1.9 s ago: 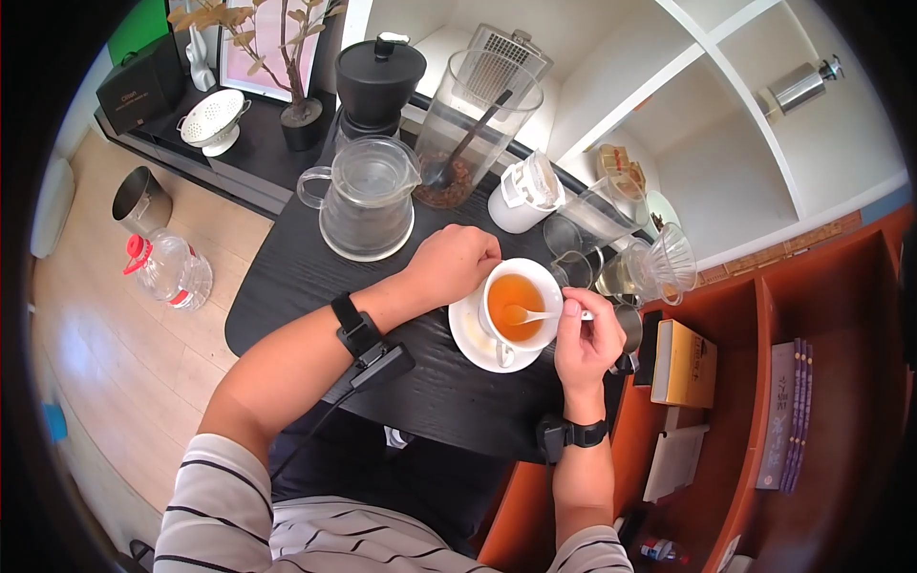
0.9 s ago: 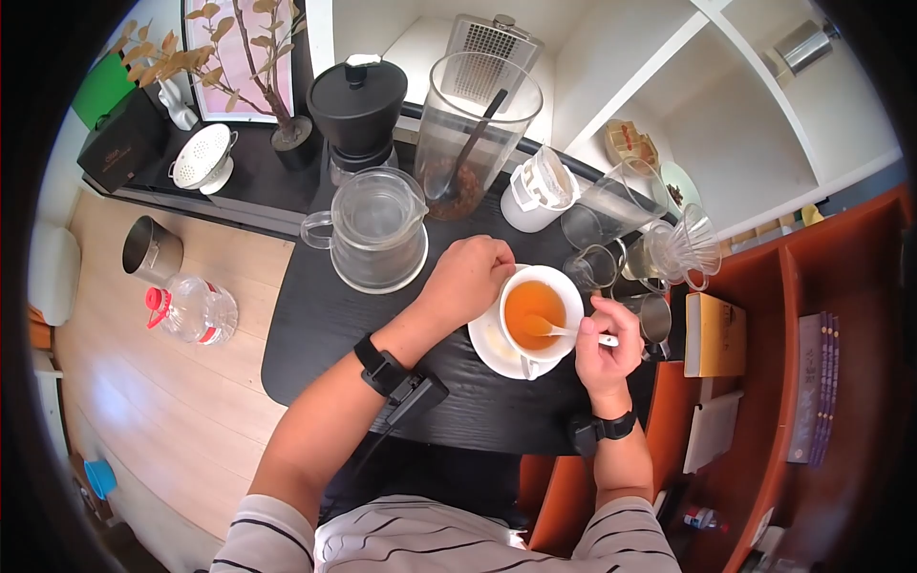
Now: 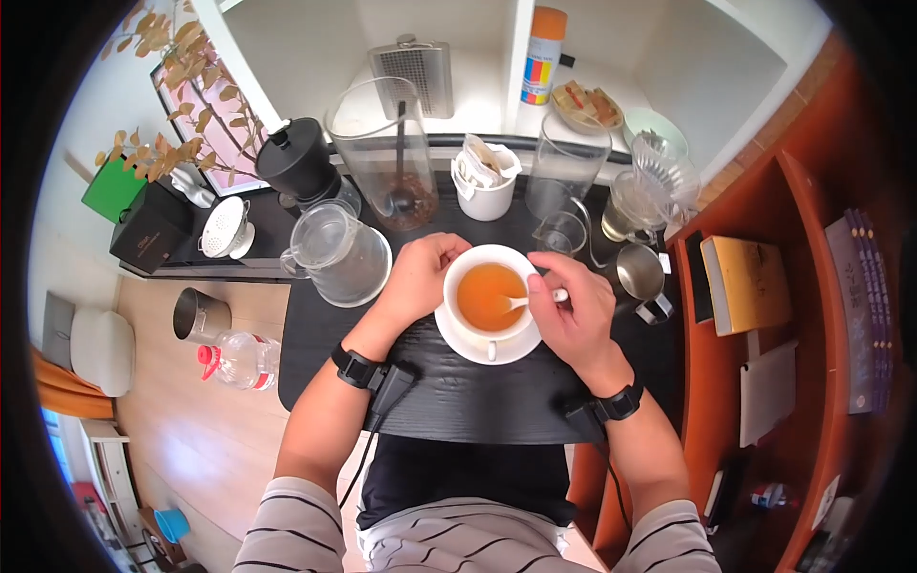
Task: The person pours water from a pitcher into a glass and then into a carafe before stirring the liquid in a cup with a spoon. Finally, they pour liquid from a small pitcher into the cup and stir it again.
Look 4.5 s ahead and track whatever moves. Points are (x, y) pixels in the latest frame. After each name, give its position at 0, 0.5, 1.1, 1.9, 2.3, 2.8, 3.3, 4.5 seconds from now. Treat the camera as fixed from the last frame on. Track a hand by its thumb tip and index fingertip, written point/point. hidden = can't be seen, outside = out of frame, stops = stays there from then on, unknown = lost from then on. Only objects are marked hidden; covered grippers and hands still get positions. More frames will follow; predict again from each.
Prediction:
white ceramic spoon: (526, 301) (523, 297) (531, 295) (521, 299) (522, 298) (521, 281) (499, 276) (517, 266)
right hand: (528, 277)/(534, 255) (525, 272)/(528, 252) (539, 265)/(543, 249) (529, 272)/(533, 257) (527, 274)/(530, 257) (531, 266)/(530, 260) (512, 266)/(504, 261) (529, 245)/(531, 242)

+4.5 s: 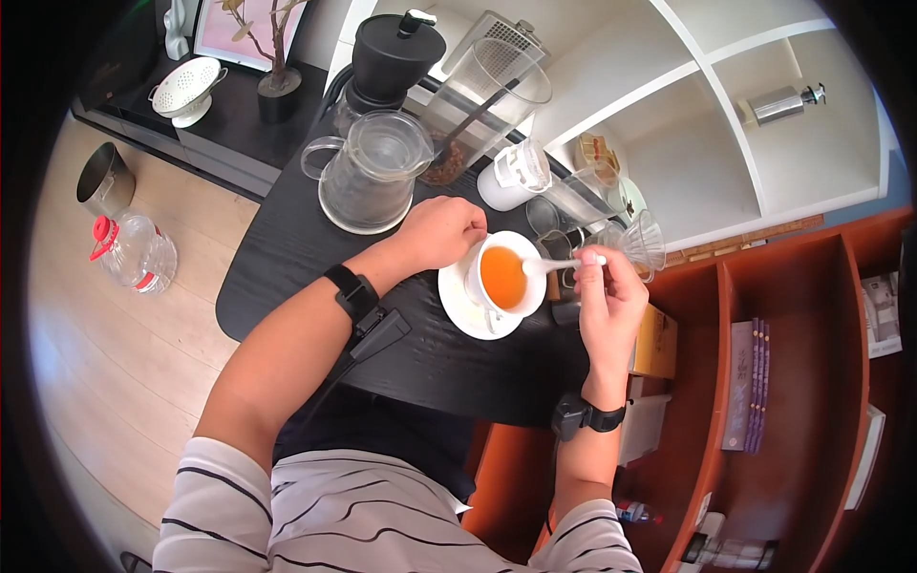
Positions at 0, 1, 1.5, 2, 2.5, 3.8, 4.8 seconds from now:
white ceramic spoon: (560, 265) (533, 248) (537, 245) (535, 247) (532, 247) (542, 277) (550, 270)
right hand: (582, 255)/(578, 253) (551, 241)/(545, 241) (556, 240)/(550, 241) (556, 241)/(550, 240) (551, 241)/(546, 242) (562, 254)/(559, 259) (570, 250)/(566, 253)

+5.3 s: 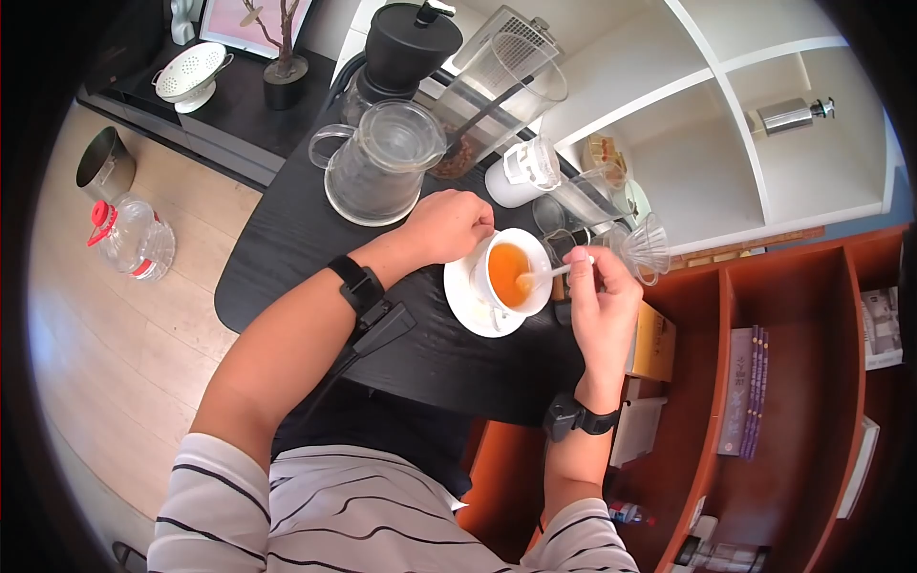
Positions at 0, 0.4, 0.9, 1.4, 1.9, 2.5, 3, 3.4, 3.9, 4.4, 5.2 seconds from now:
white ceramic spoon: (553, 272) (553, 251) (552, 247) (538, 253) (533, 257) (544, 249) (539, 252) (535, 282) (551, 285) (561, 264) (530, 275)
right hand: (572, 253)/(570, 254) (576, 247)/(573, 245) (573, 244)/(569, 241) (563, 250)/(559, 246) (561, 250)/(553, 248) (570, 245)/(565, 242) (571, 250)/(562, 247) (567, 266)/(557, 267) (579, 266)/(571, 267) (605, 269)/(593, 262) (584, 276)/(566, 275)

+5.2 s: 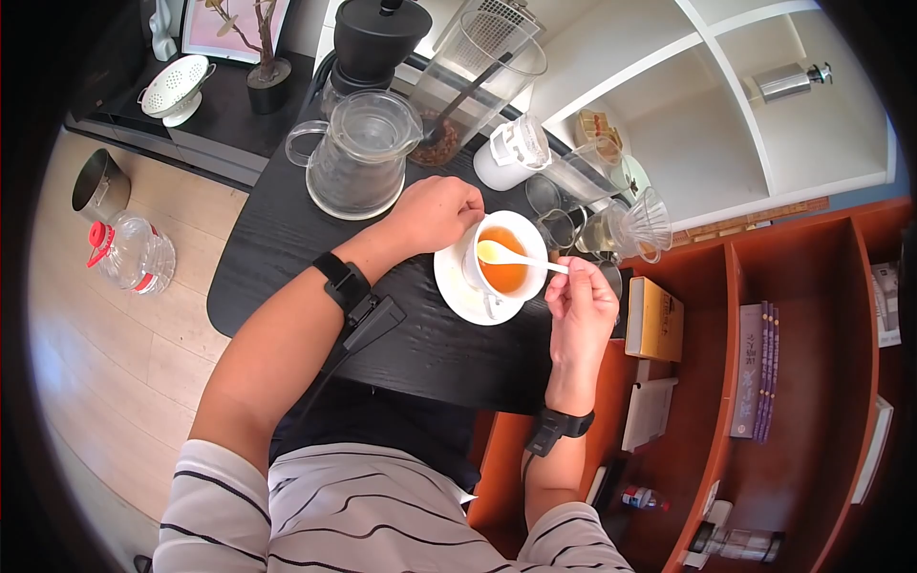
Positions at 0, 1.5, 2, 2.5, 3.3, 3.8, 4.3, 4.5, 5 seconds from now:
white ceramic spoon: (523, 259) (534, 283) (553, 269) (541, 302) (533, 321) stops
right hand: (580, 257)/(561, 256) (589, 276)/(570, 275) (590, 298)/(586, 285) (572, 335)/(576, 319) (563, 347)/(565, 333) (553, 347)/(561, 336) stops

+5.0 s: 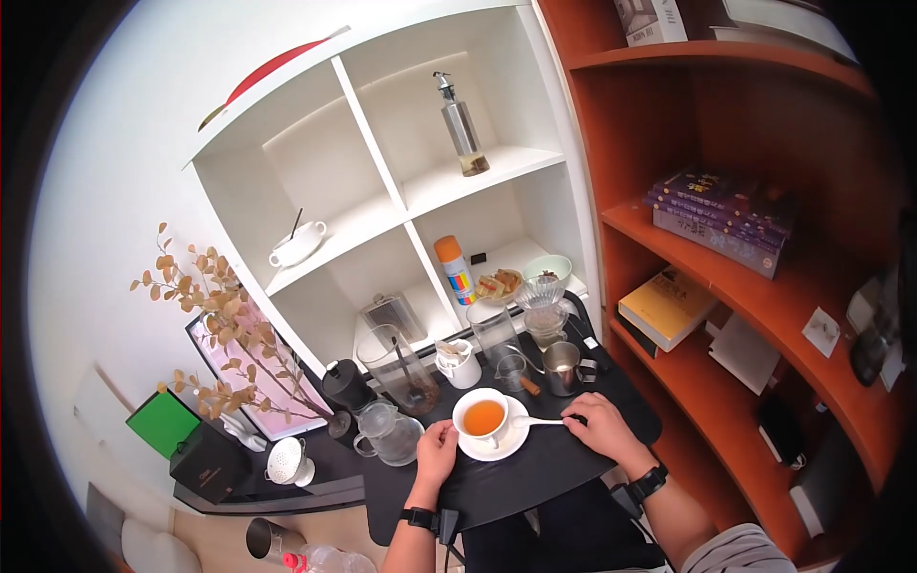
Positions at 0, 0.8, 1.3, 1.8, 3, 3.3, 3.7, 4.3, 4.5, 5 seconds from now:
right hand: (568, 421)/(567, 415) (565, 418)/(565, 414) (565, 411)/(566, 408) (579, 325)/(591, 342) (571, 340)/(580, 348) stops

